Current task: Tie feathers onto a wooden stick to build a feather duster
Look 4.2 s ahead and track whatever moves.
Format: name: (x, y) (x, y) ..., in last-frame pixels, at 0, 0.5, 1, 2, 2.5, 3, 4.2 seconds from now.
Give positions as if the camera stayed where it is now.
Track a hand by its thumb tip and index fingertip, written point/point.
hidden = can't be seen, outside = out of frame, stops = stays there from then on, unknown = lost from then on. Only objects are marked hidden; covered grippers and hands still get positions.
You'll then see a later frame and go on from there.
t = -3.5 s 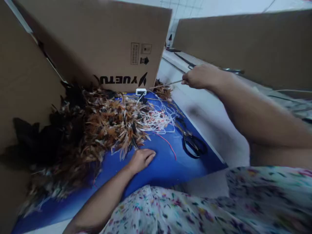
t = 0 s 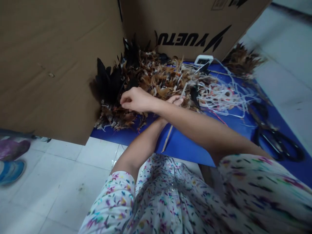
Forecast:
thin wooden stick: hidden (174, 126) (173, 125) (182, 126) (181, 127) (184, 131) (178, 137)
bunch of black feathers: (112, 83) (113, 79) (152, 58) (240, 74) (242, 73) (232, 77) (218, 82)
right hand: (124, 105)/(122, 106) (116, 95)/(118, 96) (149, 71)/(153, 74) (209, 90)/(216, 90) (212, 89)/(218, 89) (205, 92)/(214, 92) (192, 101)/(202, 101)

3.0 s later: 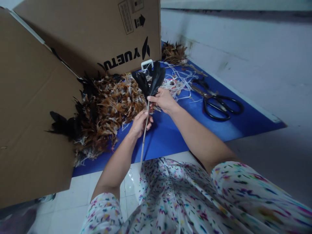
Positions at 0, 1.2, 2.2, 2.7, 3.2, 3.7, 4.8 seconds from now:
thin wooden stick: (145, 135) (143, 142) (149, 142) (152, 148) (146, 142) (141, 143) (141, 143)
bunch of black feathers: (150, 82) (144, 89) (139, 92) (134, 100) (133, 90) (138, 98) (141, 94)
black feather tuft: (62, 125) (62, 125) (62, 125) (67, 124) (73, 95) (152, 91) hidden
left hand: (150, 110)/(151, 112) (150, 110)/(149, 115) (147, 113)/(146, 116) (144, 111)/(146, 114) (143, 112)/(143, 114) (144, 111)/(146, 114) (146, 109)/(146, 114)
right hand: (144, 98)/(151, 95) (142, 107)/(147, 104) (109, 115)/(108, 114) (72, 131)/(75, 129) (66, 104)/(75, 102) (154, 92)/(158, 91) (143, 99)/(152, 106)

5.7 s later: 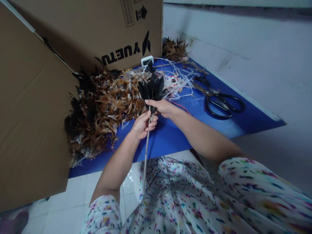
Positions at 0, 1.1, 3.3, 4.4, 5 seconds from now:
thin wooden stick: (147, 144) (152, 150) (151, 144) (147, 144) (146, 143)
bunch of black feathers: (152, 90) (152, 91) hidden (142, 92) (143, 91)
black feather tuft: (71, 124) (71, 124) (81, 76) hidden hidden
left hand: (152, 110)/(156, 113) (156, 114)/(158, 116) (146, 109)/(145, 113) (148, 112)/(148, 112) (148, 109)/(148, 112)

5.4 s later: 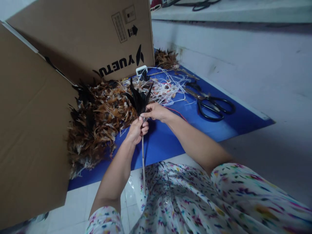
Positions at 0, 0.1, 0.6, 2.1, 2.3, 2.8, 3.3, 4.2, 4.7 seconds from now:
thin wooden stick: (143, 150) (143, 149) (143, 150) (147, 154) (146, 153) (146, 155) (147, 157) (153, 149) (151, 149)
bunch of black feathers: (139, 99) (139, 98) (139, 98) (141, 95) (141, 95) (142, 94) (142, 96) (131, 100) (132, 104)
left hand: (146, 114)/(145, 120) (146, 114)/(144, 120) (148, 116)/(145, 121) (147, 119)/(149, 122) (147, 119)/(150, 121) (144, 118)/(152, 119) (149, 118)/(149, 123) (144, 118)/(143, 119) unknown
right hand: (139, 116)/(146, 114) (138, 116)/(145, 114) (136, 114)/(139, 115) (137, 115)/(143, 118) (137, 115)/(145, 118) (138, 114)/(146, 118) (139, 116)/(144, 119) (93, 124)/(93, 122) (92, 127)/(92, 126)

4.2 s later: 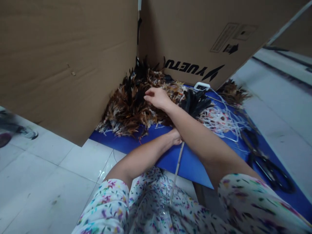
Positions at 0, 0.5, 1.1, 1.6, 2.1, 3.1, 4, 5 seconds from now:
thin wooden stick: (179, 159) (178, 157) (176, 156) (177, 158) (178, 159) (177, 156) (181, 159) (187, 161)
bunch of black feathers: (194, 104) (191, 107) (188, 110) (194, 106) (205, 111) (212, 108) (208, 108) (213, 109)
black feather tuft: (140, 96) (135, 97) (178, 59) (218, 103) hidden hidden hidden hidden
right hand: (144, 98)/(145, 97) (136, 100)/(138, 99) (187, 51)/(186, 64) (218, 100)/(219, 107) (207, 116)/(210, 119) (201, 121)/(206, 125) (193, 121)/(197, 125) (191, 119)/(190, 127)

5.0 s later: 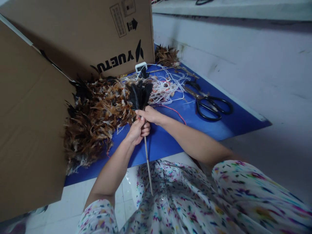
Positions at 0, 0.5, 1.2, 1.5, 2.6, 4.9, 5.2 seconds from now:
bunch of black feathers: (140, 95) (141, 95) (141, 92) (140, 93) (135, 95) stops
white string: hidden hidden hidden hidden (181, 90) (182, 97) (187, 91)
left hand: (147, 115)/(145, 123) (137, 112)/(148, 118) (141, 115)/(149, 118) (141, 116)/(147, 119) (140, 112)/(140, 118) stops
right hand: (135, 111)/(138, 118) (136, 109)/(140, 116) (135, 109)/(137, 117) (135, 111)/(137, 118) (190, 100)/(190, 99) (176, 93)/(174, 95) (180, 74)/(179, 76)

